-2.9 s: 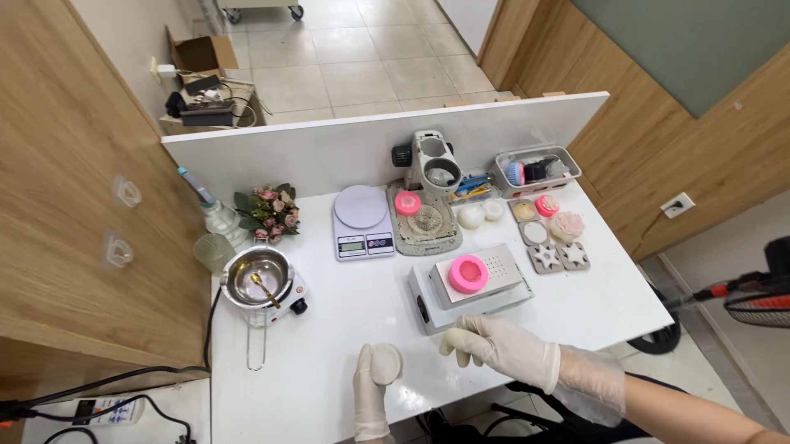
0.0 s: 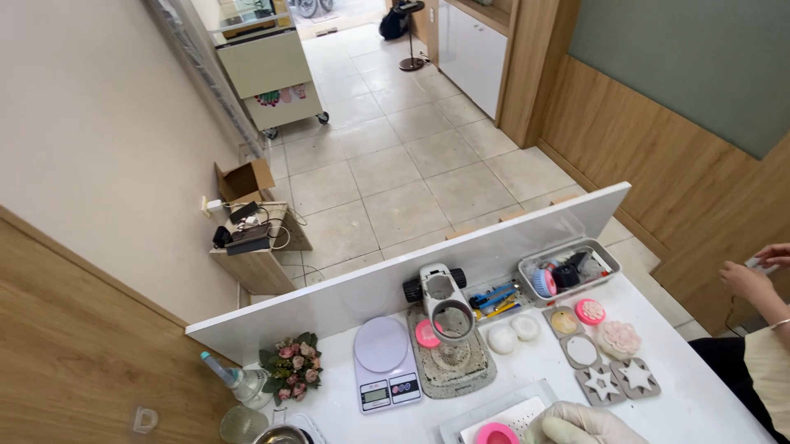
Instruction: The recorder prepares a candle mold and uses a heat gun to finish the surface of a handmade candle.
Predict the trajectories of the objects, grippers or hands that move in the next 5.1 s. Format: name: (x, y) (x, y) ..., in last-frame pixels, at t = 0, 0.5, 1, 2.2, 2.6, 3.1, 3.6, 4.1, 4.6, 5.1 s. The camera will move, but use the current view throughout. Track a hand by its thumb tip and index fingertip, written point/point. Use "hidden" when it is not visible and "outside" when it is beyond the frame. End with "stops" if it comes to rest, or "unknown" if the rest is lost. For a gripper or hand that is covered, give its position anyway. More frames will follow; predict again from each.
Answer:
right hand: (543, 416)/(538, 437) (707, 229)/(700, 230) outside outside outside outside outside outside outside outside

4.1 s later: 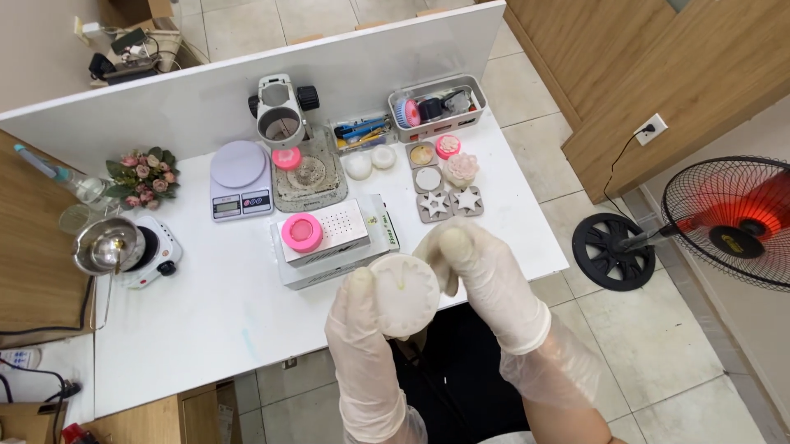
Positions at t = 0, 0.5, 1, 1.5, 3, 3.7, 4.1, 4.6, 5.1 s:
round white silicone candle mold: (402, 295) (409, 297) (373, 272) (383, 266) (374, 256) (415, 274) (410, 273) (408, 257) (445, 225)
left hand: (357, 276)/(389, 267) (370, 276)/(400, 270) (338, 275)/(371, 255) (386, 265)/(384, 254) (352, 266)/(356, 258) (379, 260)/(399, 257) (371, 262)/(396, 259) (378, 260)/(391, 256) (447, 354)/(392, 297)
right hand: (456, 236)/(430, 258) (424, 249)/(403, 272) (436, 254)/(405, 285) (413, 247)/(402, 254) (408, 249)/(417, 216) (428, 234)/(416, 252) (434, 230)/(413, 256) (426, 233)/(414, 245) (474, 200)/(450, 216)

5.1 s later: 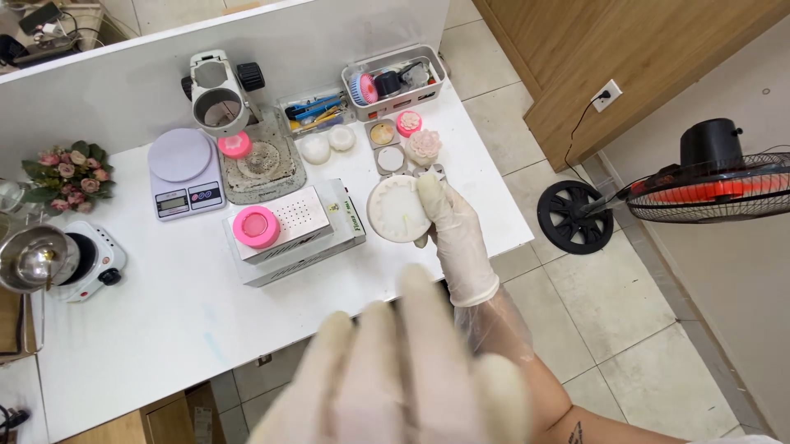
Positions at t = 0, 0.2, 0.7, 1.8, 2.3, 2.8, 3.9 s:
round white silicone candle mold: (400, 208) (404, 213) (372, 252) (358, 292) (363, 295) (364, 286) (366, 304)
left hand: (404, 347)/(344, 292) (414, 341)/(351, 278) (305, 260)/(305, 226) (321, 268)/(341, 256) (304, 271)/(341, 250) (337, 265)/(358, 255) (301, 288)/(343, 268)
right hand: (428, 180)/(406, 198) (435, 181)/(408, 199) (411, 223)/(391, 239) (350, 252)/(356, 269) (369, 242)/(340, 262) (377, 238)/(353, 250) (386, 240)/(348, 267)

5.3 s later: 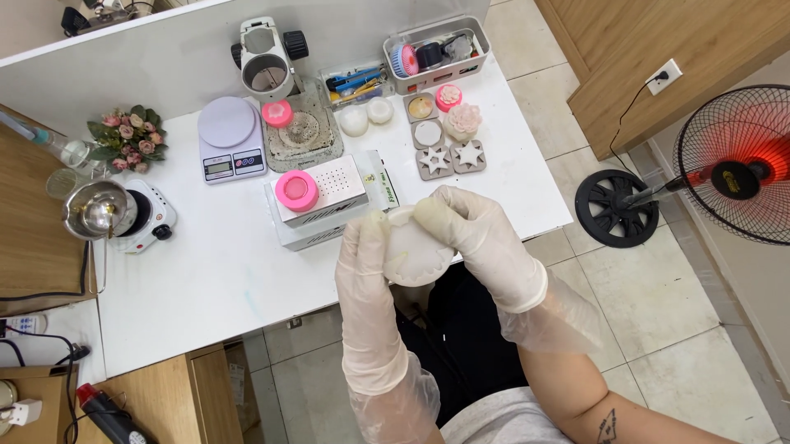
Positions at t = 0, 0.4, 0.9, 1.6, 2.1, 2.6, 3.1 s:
round white silicone candle mold: (415, 248) (425, 250) (423, 259) (426, 199) (447, 205) (451, 217) (415, 217)
left hand: (368, 223)/(387, 213) (378, 224)/(399, 215) (389, 216)/(425, 231) (379, 199)/(403, 202) (408, 193)/(427, 184) (395, 203)/(424, 190) (383, 190)/(402, 190)
right hand: (423, 207)/(416, 220) (438, 201)/(414, 222) (420, 213)/(407, 231) (443, 169)/(426, 183) (475, 183)/(463, 187) (486, 184)/(462, 193) (435, 180)/(424, 196)

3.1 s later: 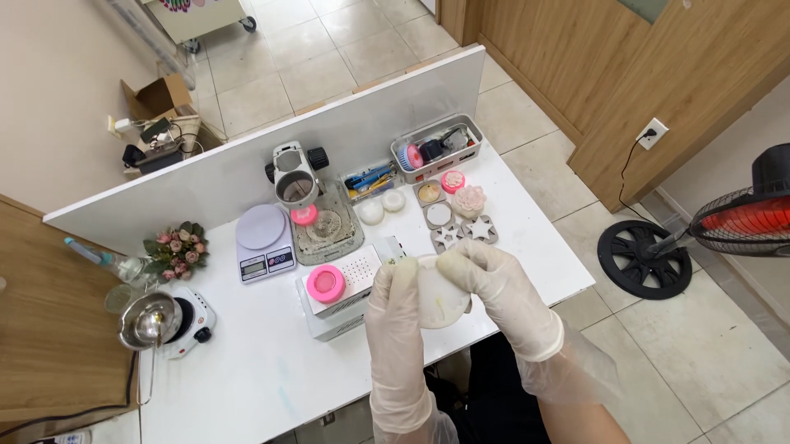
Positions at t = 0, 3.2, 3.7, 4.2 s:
black handheld heat gun: (433, 149) (419, 137) (443, 69) (407, 139)
right hand: (449, 257)/(443, 270) (435, 141)/(425, 132) (428, 76)/(429, 73) (397, 150)/(384, 145)

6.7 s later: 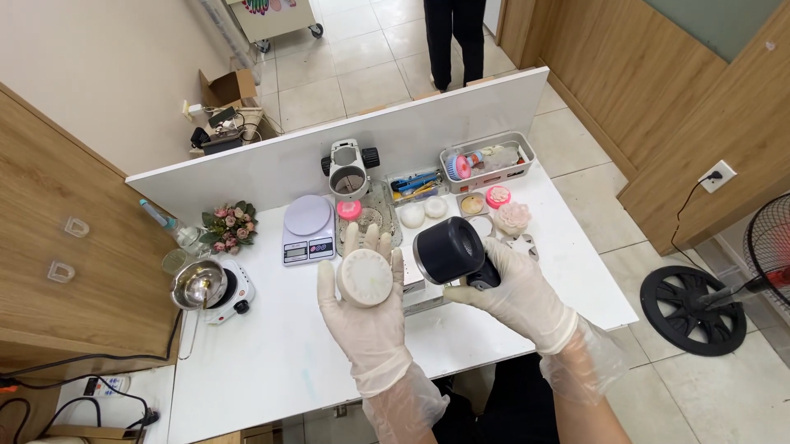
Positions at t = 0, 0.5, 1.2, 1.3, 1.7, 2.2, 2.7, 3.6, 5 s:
round white silicone candle mold: (365, 276) (378, 273) (365, 282) (364, 283) (368, 283) (351, 282) (351, 284) (351, 284) (384, 264)
black handheld heat gun: (454, 253) (448, 250) (436, 262) (423, 281) (422, 284) (417, 281) (424, 278) (459, 234) (469, 244)
left hand: (318, 265)/(348, 228) (334, 264)/(366, 232) (313, 267)/(378, 238) (312, 269)/(373, 237) (318, 270)/(370, 240) (304, 275)/(350, 243) (303, 277)/(352, 245) (304, 276)/(351, 246) (349, 251)/(371, 232)
right hand: (449, 296)/(459, 272) (437, 294)/(442, 264) (422, 314)/(423, 275) (426, 313)/(426, 275) (422, 321)/(419, 286) (424, 306)/(427, 273) (429, 304)/(430, 283) (439, 282)/(436, 259) (454, 282)/(451, 270)

